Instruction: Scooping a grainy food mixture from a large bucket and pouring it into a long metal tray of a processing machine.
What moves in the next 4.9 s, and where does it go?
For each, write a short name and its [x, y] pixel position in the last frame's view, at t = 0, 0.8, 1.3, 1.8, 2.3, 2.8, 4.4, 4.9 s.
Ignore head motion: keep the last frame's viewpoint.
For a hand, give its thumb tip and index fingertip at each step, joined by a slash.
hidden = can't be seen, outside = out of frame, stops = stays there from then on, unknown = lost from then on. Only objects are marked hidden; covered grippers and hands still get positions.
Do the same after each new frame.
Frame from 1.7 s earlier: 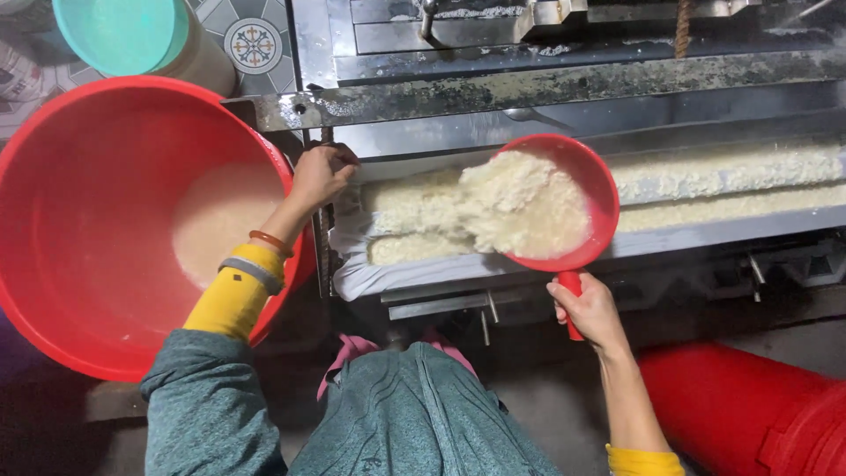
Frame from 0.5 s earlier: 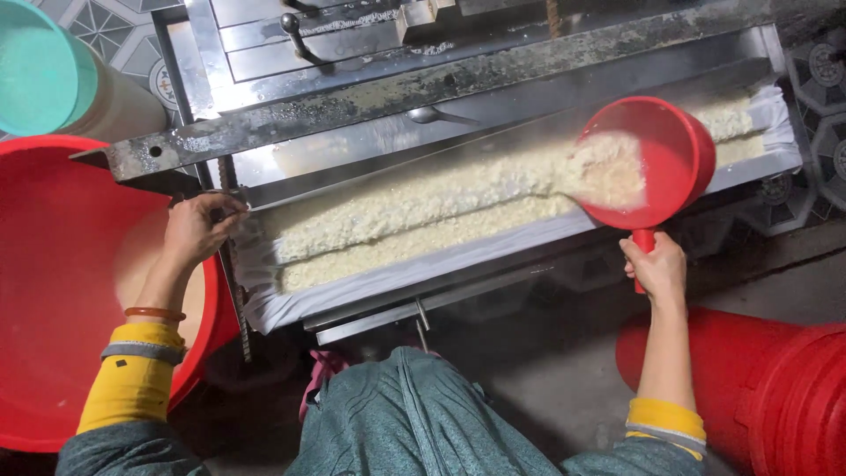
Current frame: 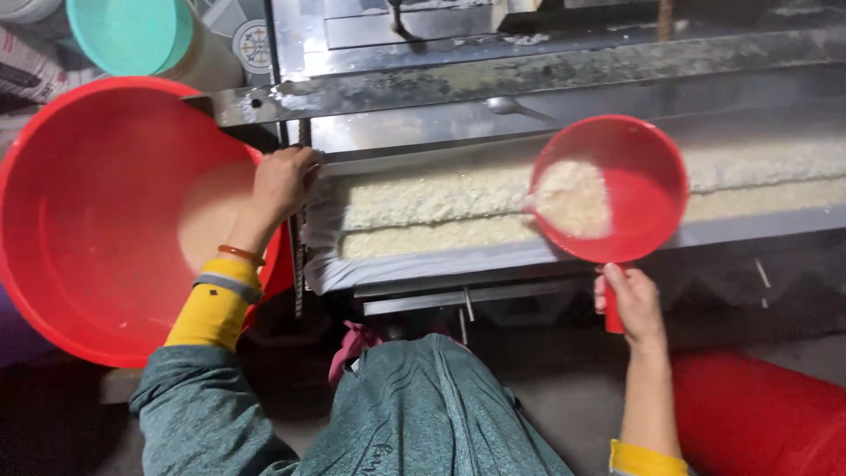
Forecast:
red plastic scoop with handle: [609, 188] [580, 177] [456, 179] [377, 188] [393, 191] [125, 150] [203, 184] [105, 206]
long white liner cloth: [582, 212] [609, 224] [606, 201] [565, 198] [590, 197] [519, 211] stops
left hand: [315, 172]/[316, 165] [314, 173]/[310, 172] [311, 176]/[314, 165] [309, 172]/[314, 161] [297, 181]/[298, 163] [107, 298]/[100, 292] [106, 314]/[105, 307] unknown
right hand: [607, 264]/[600, 283] [584, 260]/[610, 262] [470, 257]/[498, 254] [408, 262]/[430, 261] [431, 274]/[454, 262] [191, 232]/[210, 223] [214, 237]/[220, 235] [141, 298]/[159, 312]

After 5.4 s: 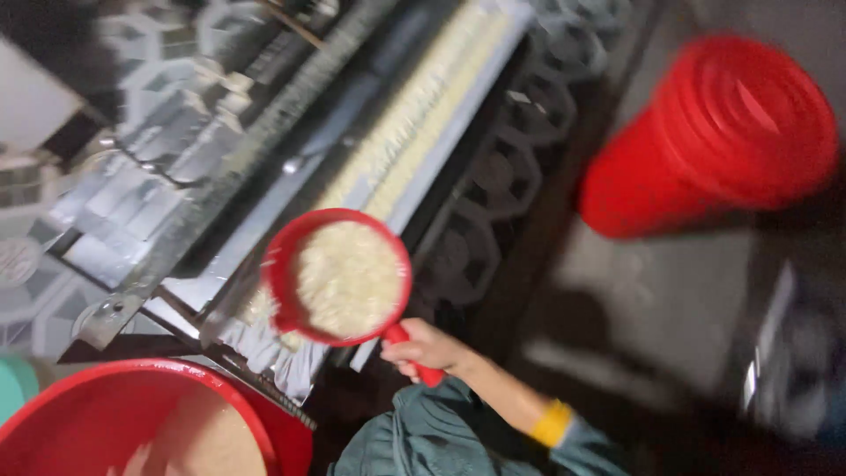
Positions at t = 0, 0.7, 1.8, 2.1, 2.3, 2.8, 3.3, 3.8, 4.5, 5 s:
red plastic scoop with handle: [338, 276] [423, 154] [428, 64] [448, 41] [459, 28] outside outside [452, 54] [412, 92] [356, 162]
long white liner cloth: [397, 165] [408, 127] [417, 106] [427, 91] [427, 91] [425, 108] [422, 91] [415, 108] [400, 118] [396, 117]
left hand: [178, 443]/[168, 419] [243, 267]/[252, 288] [259, 291]/[256, 281] [258, 292]/[256, 278] [252, 296]/[252, 283] [245, 308]/[242, 300] [246, 296]/[255, 297] [256, 303]/[242, 291] [242, 304]/[236, 292] [234, 312]/[228, 307]
right hand: [382, 356]/[394, 351] [461, 212]/[466, 211] [478, 95]/[484, 96] [492, 73]/[499, 74] [503, 59]/[506, 60] [529, 30]/[534, 30] [542, 26]/[547, 25] [490, 87]/[507, 94] [454, 128]/[474, 139] [408, 195]/[429, 205]

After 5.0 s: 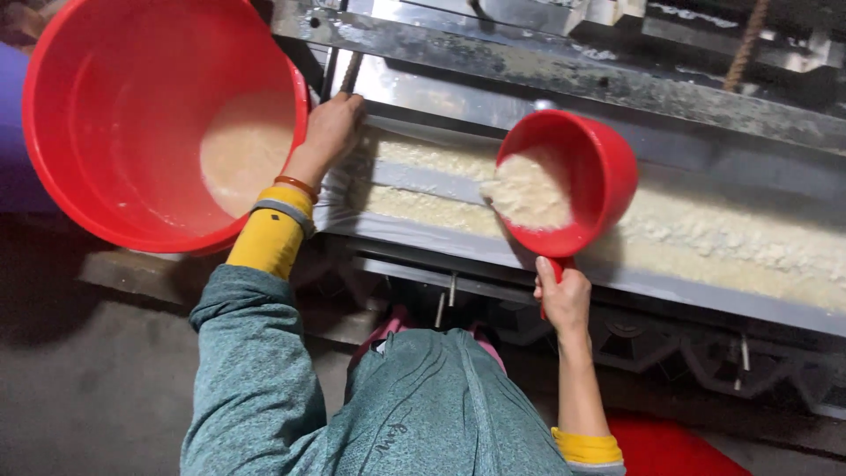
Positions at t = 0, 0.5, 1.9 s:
red plastic scoop with handle: [564, 182] [520, 169] outside
long white liner cloth: [634, 231] [615, 221] [673, 334]
left hand: [355, 121]/[358, 113] [361, 126]/[363, 118] [616, 143]/[622, 144]
right hand: [540, 260]/[537, 288] [501, 252]/[521, 258] unknown

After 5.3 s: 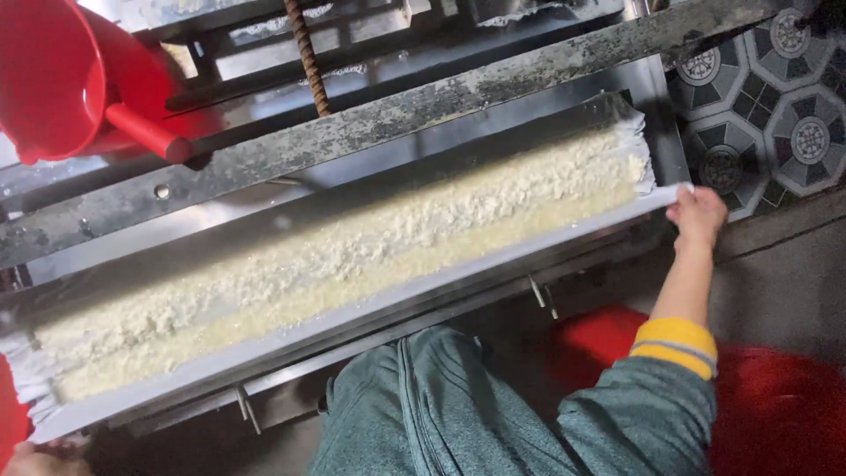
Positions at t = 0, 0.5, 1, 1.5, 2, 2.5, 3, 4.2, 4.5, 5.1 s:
red plastic scoop with handle: [46, 77] [46, 77] [46, 77] [46, 77] [46, 77] [46, 77] [46, 77] [46, 77] [46, 77] [24, 26]
long white liner cloth: [350, 264] [361, 263] [352, 260] [335, 261] [353, 243] [411, 231] [384, 268] [288, 262] [300, 260] [326, 261]
right hand: [678, 185]/[683, 186] [657, 138]/[662, 138] [667, 266]/[669, 267] [666, 183]/[673, 175] [635, 166]/[633, 156] [600, 192]/[595, 191] [672, 192]/[677, 178] [434, 117]/[429, 113] [213, 117]/[200, 97] [138, 100]/[138, 48]

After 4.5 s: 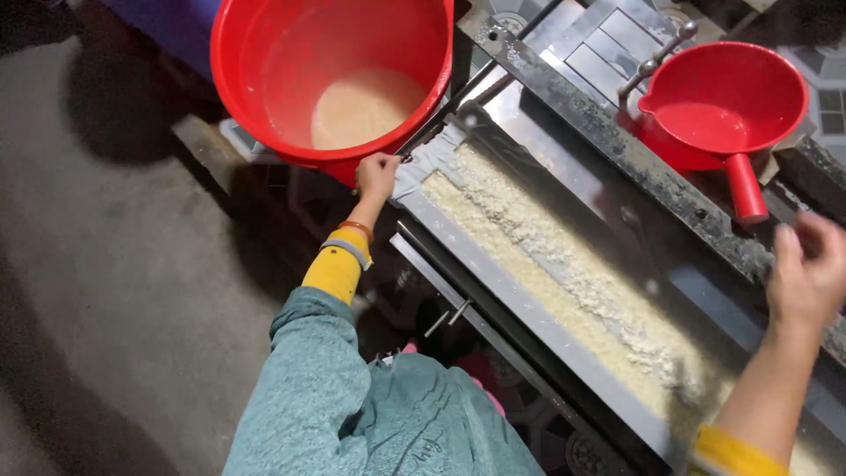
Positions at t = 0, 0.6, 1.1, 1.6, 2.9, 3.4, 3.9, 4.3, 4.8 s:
red plastic scoop with handle: [726, 103] [769, 90] outside outside [679, 353] [557, 241] [511, 191] [490, 142] [460, 162]
long white liner cloth: [615, 311] [621, 331] [618, 346] [597, 324] [597, 330] [618, 340] [601, 310] [608, 323] [612, 320]
left hand: [398, 157]/[396, 162] [411, 134]/[419, 132] [443, 102]/[441, 101] [424, 142]/[419, 139] [433, 146]/[428, 145] [439, 153]/[435, 153] [437, 154]/[434, 151] [436, 153]/[434, 151] [440, 160]/[441, 162]
right hand: [784, 231]/[798, 217] [752, 171]/[789, 156] outside outside [620, 418]/[661, 403] [507, 302]/[541, 286] [463, 256]/[494, 238] [468, 236]/[478, 205] [483, 265]/[470, 221]

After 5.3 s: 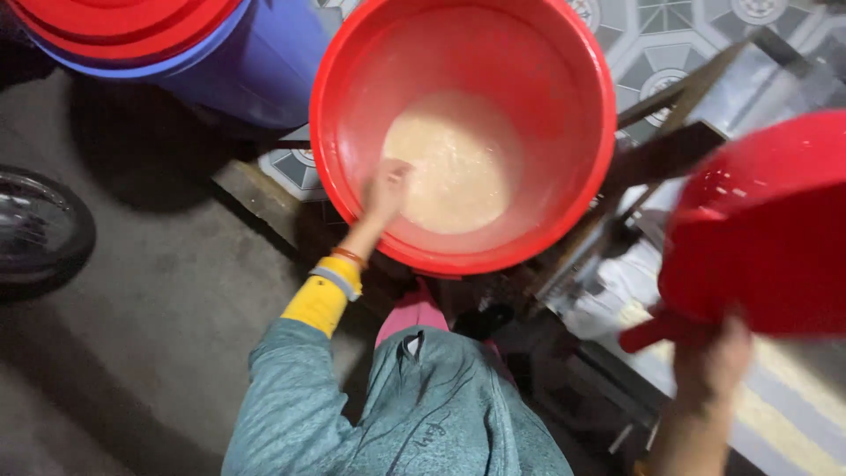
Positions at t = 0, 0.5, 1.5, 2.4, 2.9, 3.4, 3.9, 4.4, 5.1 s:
red plastic scoop with handle: [760, 225] [451, 146] [415, 153] [514, 252] [674, 386] [773, 444] [769, 376] [792, 378] outside
large round red bucket lid: [126, 20] outside outside outside [460, 120] [468, 134] [451, 121] stops
long white liner cloth: [773, 397] [773, 397] [773, 397] [773, 397] [773, 397] [773, 397] [773, 397] outside outside
left hand: [407, 173]/[408, 167] [238, 55]/outside [219, 19]/outside [297, 142]/[304, 83] [430, 272]/[458, 246] [529, 255]/[548, 220] [536, 221]/[540, 209] [671, 240]/[673, 231] [670, 230]/[679, 227]
right hand: [727, 299]/[719, 275] [444, 169]/[484, 169] [439, 172]/[436, 177] [505, 303]/[493, 315] [626, 433]/[617, 430] outside [730, 433]/[721, 424] [763, 433]/[752, 431] outside

